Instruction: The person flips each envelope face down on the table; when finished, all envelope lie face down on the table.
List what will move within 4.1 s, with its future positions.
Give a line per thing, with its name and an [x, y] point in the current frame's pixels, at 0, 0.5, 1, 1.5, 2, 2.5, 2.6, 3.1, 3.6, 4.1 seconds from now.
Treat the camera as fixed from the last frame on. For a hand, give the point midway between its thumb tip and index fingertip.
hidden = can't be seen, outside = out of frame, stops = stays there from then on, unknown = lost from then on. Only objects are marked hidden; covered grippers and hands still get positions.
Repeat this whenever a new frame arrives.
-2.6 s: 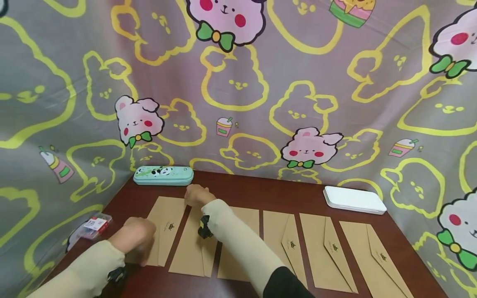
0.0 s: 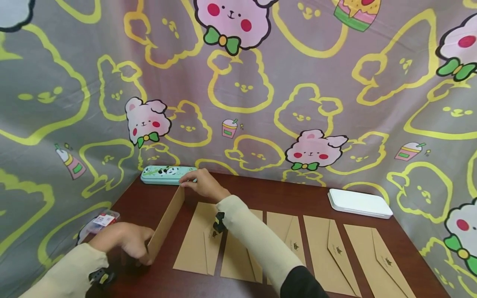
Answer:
brown paper envelope: [166, 223] [169, 222] [167, 223] [168, 223] [168, 223] [166, 223] [167, 223] [165, 216] stops
left hand: [149, 260] [156, 231] [157, 231] [159, 231] [159, 230] [155, 230] [156, 230] [150, 225] [137, 224] [137, 231]
right hand: [178, 184] [178, 185] [177, 185] [178, 185] [178, 185] [182, 198] [183, 200] [186, 196] [190, 185] [192, 184]

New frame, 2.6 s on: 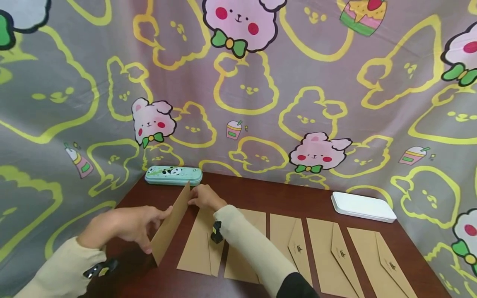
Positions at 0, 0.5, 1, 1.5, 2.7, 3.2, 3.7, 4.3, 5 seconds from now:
brown paper envelope: [171, 223] [170, 216] [169, 212] [170, 214] [164, 231] [167, 229] stops
left hand: [161, 230] [155, 224] [143, 223] [142, 231] unknown
right hand: [187, 200] [190, 196] [194, 186] [196, 185] [190, 203] [190, 203] [205, 196] [229, 211] [228, 206]

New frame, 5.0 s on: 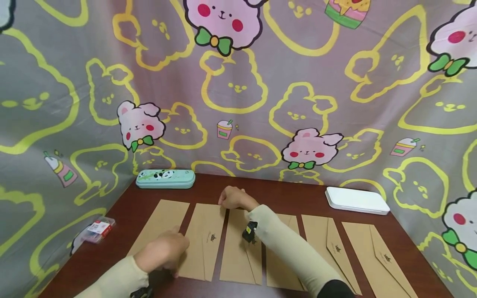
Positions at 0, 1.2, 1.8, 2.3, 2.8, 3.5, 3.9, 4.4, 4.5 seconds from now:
brown paper envelope: [201, 240] [201, 234] [201, 233] stops
left hand: [177, 267] [187, 265] [190, 274] [192, 272] [197, 246] stops
right hand: [221, 207] [217, 199] [210, 194] [209, 196] [209, 195] [213, 200] [213, 205] stops

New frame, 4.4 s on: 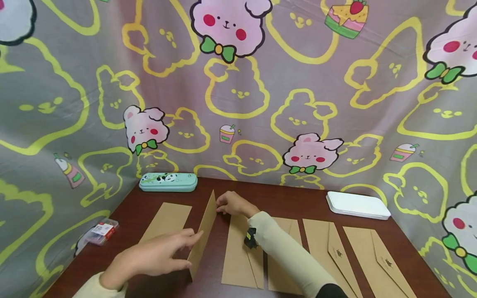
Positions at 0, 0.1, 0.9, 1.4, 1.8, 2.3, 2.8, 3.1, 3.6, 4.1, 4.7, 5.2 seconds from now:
brown paper envelope: [203, 231] [204, 231] [202, 221] [204, 228] [202, 239] stops
left hand: [199, 251] [198, 251] [187, 235] [181, 259] [177, 269] [175, 271] [198, 253] [227, 256] [232, 271] [229, 281] stops
right hand: [216, 211] [217, 211] [227, 192] [224, 197] [218, 210] [215, 218] [224, 216] [254, 215] [259, 221] [258, 219] [261, 215] [260, 214]

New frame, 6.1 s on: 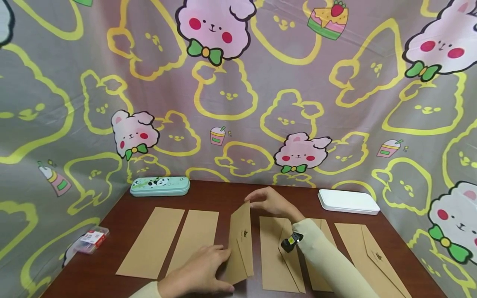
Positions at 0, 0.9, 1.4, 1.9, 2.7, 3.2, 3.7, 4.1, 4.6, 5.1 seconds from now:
brown paper envelope: [240, 243] [240, 242] [239, 242] [239, 241] [238, 240] [238, 239] [237, 237] [235, 229] [238, 233] [238, 241]
left hand: [233, 270] [238, 271] [239, 254] [245, 260] [244, 261] [244, 261] [242, 260] [229, 250] [221, 257] [221, 267]
right hand: [247, 205] [239, 202] [238, 202] [238, 202] [239, 210] [238, 215] [239, 216] [244, 208] [252, 201] [252, 207]

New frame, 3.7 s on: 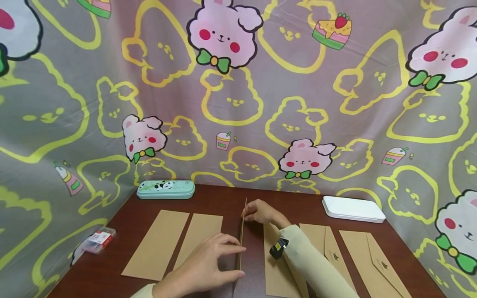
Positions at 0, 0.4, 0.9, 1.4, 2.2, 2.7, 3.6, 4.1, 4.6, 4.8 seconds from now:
brown paper envelope: [241, 240] [240, 232] [242, 236] [242, 245] [239, 251] stops
left hand: [246, 262] [234, 252] [226, 259] [225, 269] [223, 283] [262, 279] [274, 296] [273, 296] [277, 277] [279, 275]
right hand: [244, 220] [249, 212] [257, 205] [256, 212] [251, 222] [286, 222] [293, 227] [293, 222] [292, 216] [289, 214]

